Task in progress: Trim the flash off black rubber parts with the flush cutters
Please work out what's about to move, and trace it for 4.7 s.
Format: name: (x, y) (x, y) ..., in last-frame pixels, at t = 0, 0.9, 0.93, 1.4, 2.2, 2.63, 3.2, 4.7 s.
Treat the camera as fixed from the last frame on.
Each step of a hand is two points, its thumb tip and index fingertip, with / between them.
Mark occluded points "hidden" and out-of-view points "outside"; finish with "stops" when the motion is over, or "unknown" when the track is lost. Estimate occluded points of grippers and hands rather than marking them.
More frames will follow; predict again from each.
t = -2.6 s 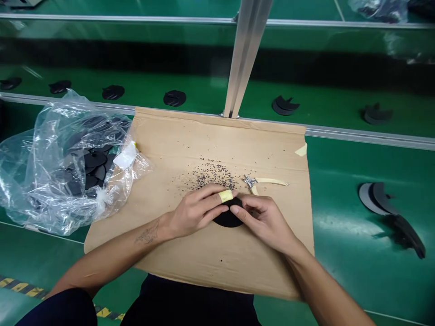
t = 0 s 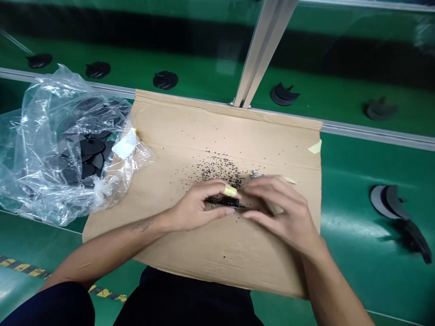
black oval disc: (223, 201) (217, 188) (216, 188) (214, 191) (218, 196) (216, 197) (225, 200) (231, 207)
black curved rubber part: (228, 204) (222, 192) (222, 192) (219, 193) (223, 198) (221, 198) (229, 201) (235, 210)
yellow-handled flush cutters: (262, 178) (273, 186) (272, 187) (258, 200) (257, 203) (256, 194) (246, 216) (257, 206)
left hand: (236, 212)/(240, 195) (229, 192)/(233, 182) (229, 193)/(233, 182) (232, 201)/(235, 187) (232, 204)/(236, 191) (231, 201)/(241, 186) (231, 201)/(237, 194) (227, 206)/(245, 194)
right hand: (246, 205)/(249, 187) (268, 192)/(264, 172) (267, 193)/(262, 174) (252, 203)/(252, 184) (251, 204)/(250, 189) (251, 193)/(255, 181) (246, 206)/(240, 200) (260, 197)/(249, 189)

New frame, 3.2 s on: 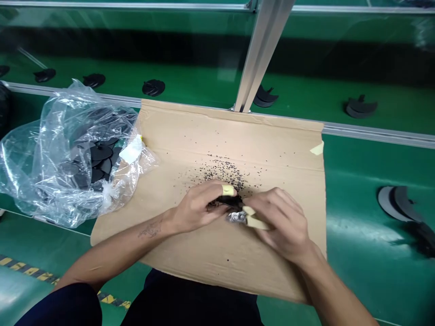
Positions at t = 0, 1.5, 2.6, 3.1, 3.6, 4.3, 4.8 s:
black oval disc: (225, 201) (231, 206) (232, 206) (230, 199) (243, 219) (209, 93) (202, 92)
black curved rubber part: (229, 203) (234, 208) (235, 214) (234, 203) (245, 226) (210, 97) (203, 96)
yellow-handled flush cutters: (247, 218) (258, 208) (266, 194) (263, 203) (261, 228) (279, 182) (281, 182)
black curved rubber part: (265, 98) (265, 98) (265, 98) (265, 98) hidden hidden (230, 87)
left hand: (233, 203)/(238, 196) (229, 208)/(246, 196) (228, 202)/(235, 199) (225, 197)/(229, 195) (234, 199)/(242, 196) (219, 87)/(216, 84) (234, 73)/(229, 71)
right hand: (247, 208)/(241, 203) (261, 199)/(250, 191) (260, 190)/(258, 181) (254, 203)/(252, 189) (264, 212)/(256, 211) (280, 183)/(277, 177) (272, 181)/(277, 175)

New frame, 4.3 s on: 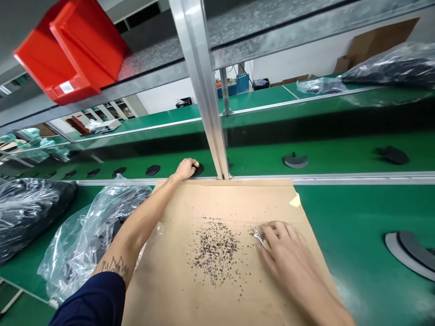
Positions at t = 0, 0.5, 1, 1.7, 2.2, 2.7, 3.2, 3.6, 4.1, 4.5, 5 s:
black oval disc: (197, 168) (187, 173) (166, 183) stops
black curved rubber part: (198, 171) (188, 175) (168, 184) stops
black curved rubber part: hidden (210, 164) (227, 252) (233, 248) (224, 262) (223, 273) (222, 285) (215, 279) stops
black oval disc: hidden hidden hidden (118, 222) (198, 235) (206, 263) (206, 259) (207, 259) (209, 267) (210, 266) (210, 270)
left hand: (204, 164)/(202, 162) (210, 156)/(208, 154) (212, 253)/(212, 241) (117, 215)/(124, 217) (204, 236)/(204, 225) (210, 264)/(210, 243) (209, 258)/(211, 242) (207, 254)/(207, 236) (211, 262)/(207, 251) (213, 262)/(211, 248) (213, 268)/(218, 250)
right hand: (262, 238)/(259, 232) (254, 236)/(259, 230) (222, 263)/(224, 254) (231, 252)/(236, 252) (225, 261)/(226, 259) unknown

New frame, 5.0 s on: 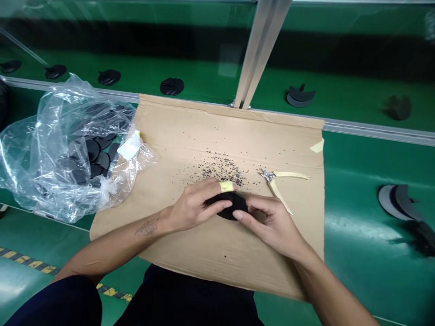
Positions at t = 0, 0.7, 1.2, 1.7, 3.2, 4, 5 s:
yellow-handled flush cutters: (275, 177) (275, 177) (275, 177) (273, 177) (257, 200) (256, 225) (243, 226)
black curved rubber part: (230, 211) (232, 216) (231, 218) (223, 199) (221, 200) (221, 236) (227, 207)
black oval disc: (226, 203) (228, 214) (227, 215) (218, 198) (216, 198) (221, 232) (223, 204)
left hand: (230, 202)/(240, 187) (235, 215)/(241, 204) (236, 225)/(238, 207) (230, 201)/(224, 191) (232, 205)/(228, 193) (235, 227)/(235, 226) (231, 205)/(241, 196)
right hand: (232, 208)/(240, 219) (240, 213)/(227, 205) (239, 214)/(226, 208) (267, 187)/(275, 168) (240, 207)/(244, 194) (237, 223)/(243, 215) (241, 213)/(237, 208)

